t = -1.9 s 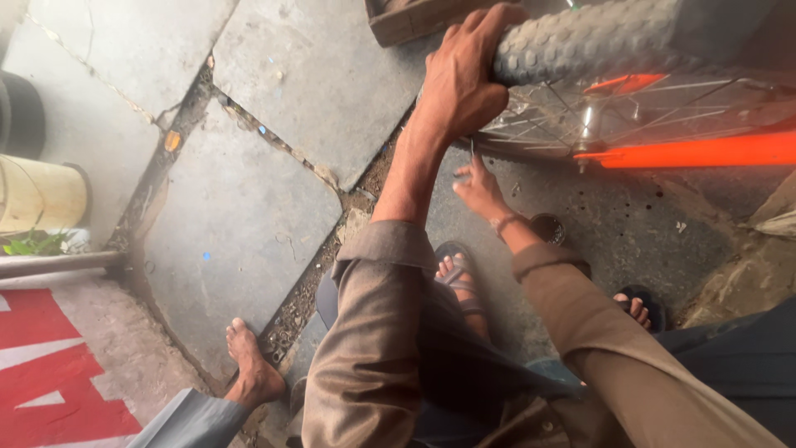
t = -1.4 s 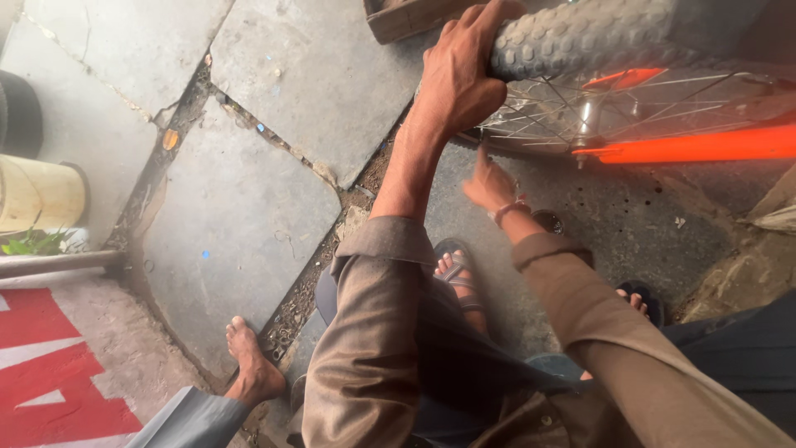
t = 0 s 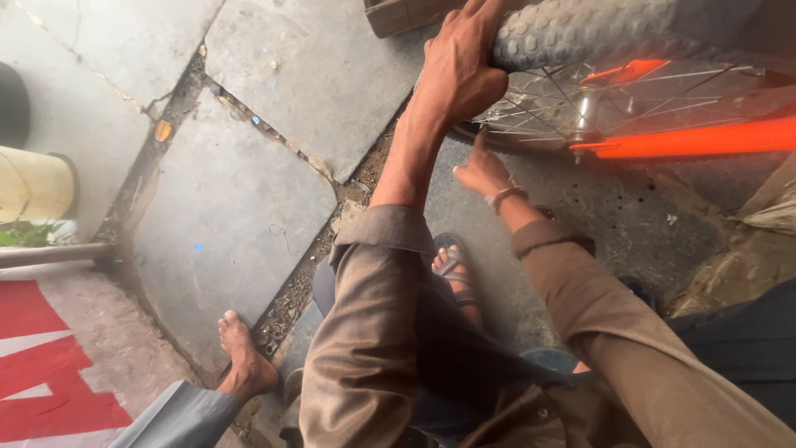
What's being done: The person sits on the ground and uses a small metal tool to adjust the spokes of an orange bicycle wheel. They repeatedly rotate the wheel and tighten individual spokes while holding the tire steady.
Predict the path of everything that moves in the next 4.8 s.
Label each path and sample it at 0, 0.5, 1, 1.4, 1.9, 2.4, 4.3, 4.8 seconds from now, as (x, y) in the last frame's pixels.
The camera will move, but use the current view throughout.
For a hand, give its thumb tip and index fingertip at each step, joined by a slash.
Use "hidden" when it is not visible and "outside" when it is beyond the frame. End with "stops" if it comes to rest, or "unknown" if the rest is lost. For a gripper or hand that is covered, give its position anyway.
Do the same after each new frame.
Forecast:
bicycle wheel with knobby tire: (598, 72) (599, 70) (598, 70) (599, 70) (599, 70) (601, 69) hidden (595, 91)
left hand: (486, 75)/(521, 3) (488, 77)/(520, 3) (483, 74)/outside (486, 73)/(517, 0) (483, 72)/outside (483, 75)/outside unknown
right hand: (454, 171)/(490, 124) (451, 179)/(481, 136) (429, 162)/(463, 124) (449, 174)/(470, 135) (457, 166)/(484, 131) (470, 172)/(484, 128) (558, 223)/(557, 196) (528, 197)/(530, 169)

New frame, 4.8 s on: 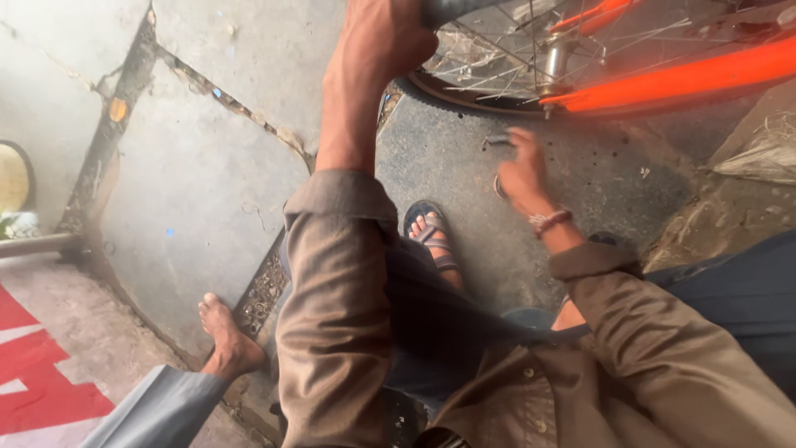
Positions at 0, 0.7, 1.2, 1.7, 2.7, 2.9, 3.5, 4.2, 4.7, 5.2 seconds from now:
left hand: (412, 28)/(416, 3) (425, 47)/outside (427, 43)/outside (426, 42)/outside (427, 45)/outside (429, 45)/outside (430, 47)/outside (425, 43)/outside stops
right hand: (505, 160)/(507, 131) (429, 139)/(435, 93) (411, 132)/(439, 85) (417, 132)/(423, 105) (419, 132)/(429, 91) (415, 131)/(425, 85) (416, 125)/(436, 90) (407, 127)/(424, 81) (423, 125)/(438, 81) (415, 136)/(433, 88)

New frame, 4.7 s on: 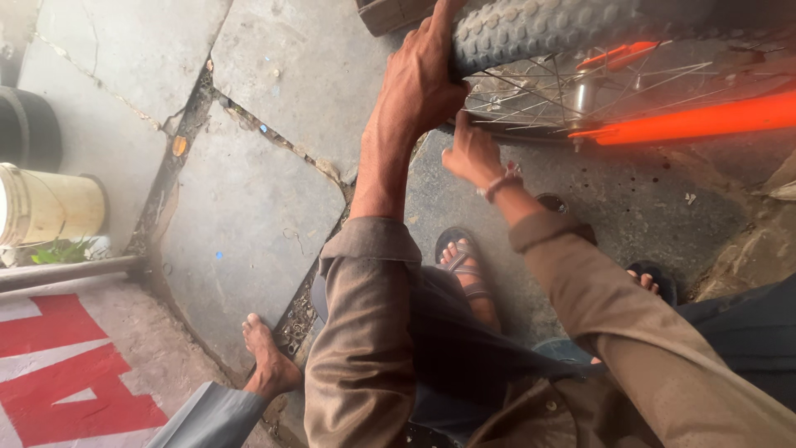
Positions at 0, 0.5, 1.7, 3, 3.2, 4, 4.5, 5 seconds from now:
left hand: (454, 81)/outside (455, 82)/(459, 1) (454, 79)/(452, 3) (459, 80)/outside (458, 80)/outside (458, 67)/(459, 42) (457, 69)/(460, 38) (456, 70)/(464, 12)
right hand: (454, 153)/(468, 110) (446, 164)/(464, 117) (455, 170)/(477, 129) (452, 171)/(473, 134) (434, 175)/(454, 127) (547, 186)/(536, 150) (494, 186)/(479, 161) (485, 207)/(475, 188)

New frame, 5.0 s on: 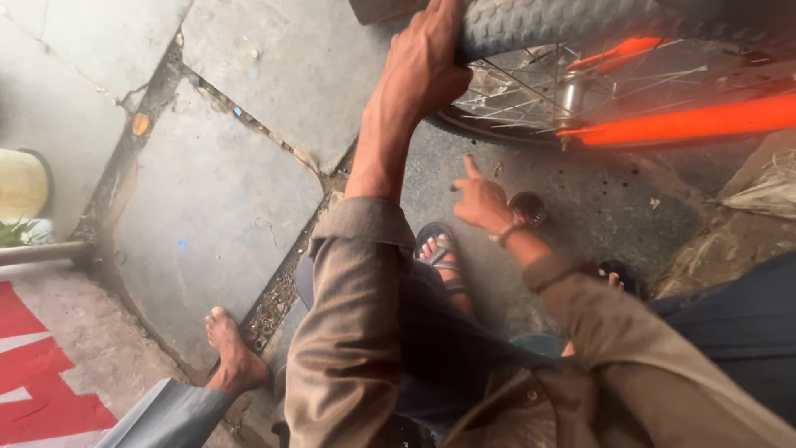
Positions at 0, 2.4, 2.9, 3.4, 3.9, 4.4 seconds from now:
right hand: (464, 205)/(454, 186) (542, 218)/(537, 192) (547, 220)/(540, 197) (544, 219)/(546, 203) (449, 166)/(451, 143) (426, 165)/(440, 117)

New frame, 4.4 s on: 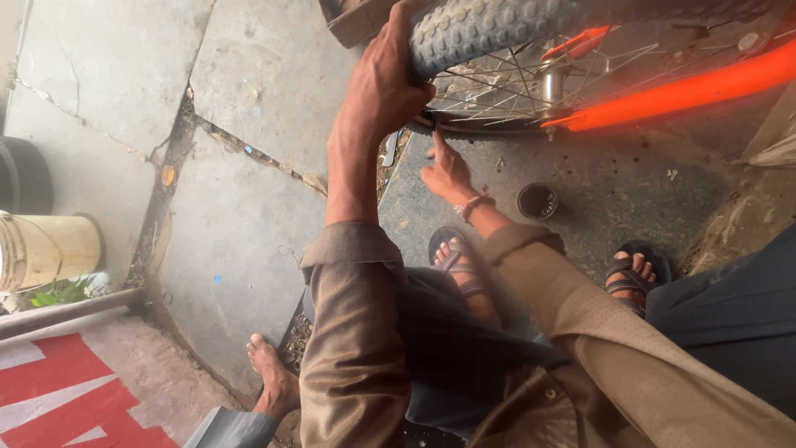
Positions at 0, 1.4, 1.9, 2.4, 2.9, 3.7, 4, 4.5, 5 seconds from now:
left hand: (428, 86)/(413, 10) (426, 76)/(421, 18) (428, 74)/(422, 21) (429, 77)/(425, 14) (429, 78)/(426, 23) (428, 78)/(428, 1) (430, 80)/(429, 1) (427, 74)/(427, 4) (428, 74)/(426, 19)
right hand: (431, 170)/(437, 121) (470, 161)/(459, 116) (468, 156)/(463, 114) (425, 156)/(452, 117) (459, 158)/(463, 112) (423, 161)/(438, 116) (412, 162)/(429, 108) (449, 160)/(469, 114) (463, 163)/(476, 123)

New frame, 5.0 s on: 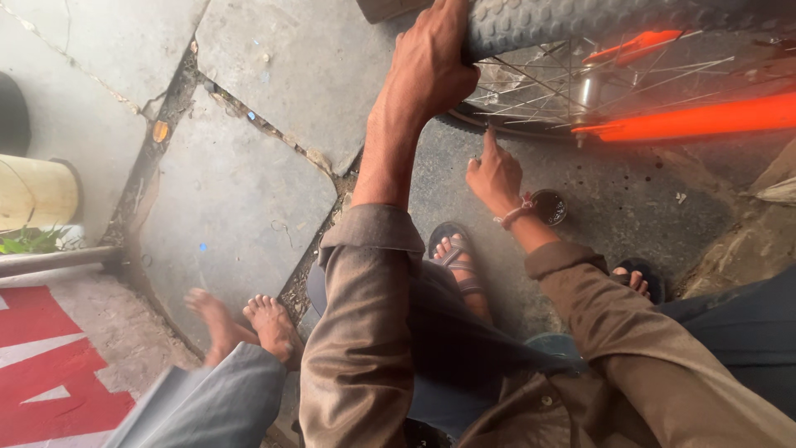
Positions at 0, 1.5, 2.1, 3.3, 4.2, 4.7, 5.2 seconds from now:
left hand: (458, 62)/(466, 4) (457, 63)/outside (456, 63)/outside (460, 60)/outside (470, 66)/outside (464, 61)/outside (466, 55)/outside
right hand: (472, 160)/(490, 120) (456, 137)/(456, 94) (433, 136)/(454, 91) (432, 151)/(458, 112) (448, 150)/(471, 115) (460, 151)/(485, 117) (470, 167)/(486, 123)

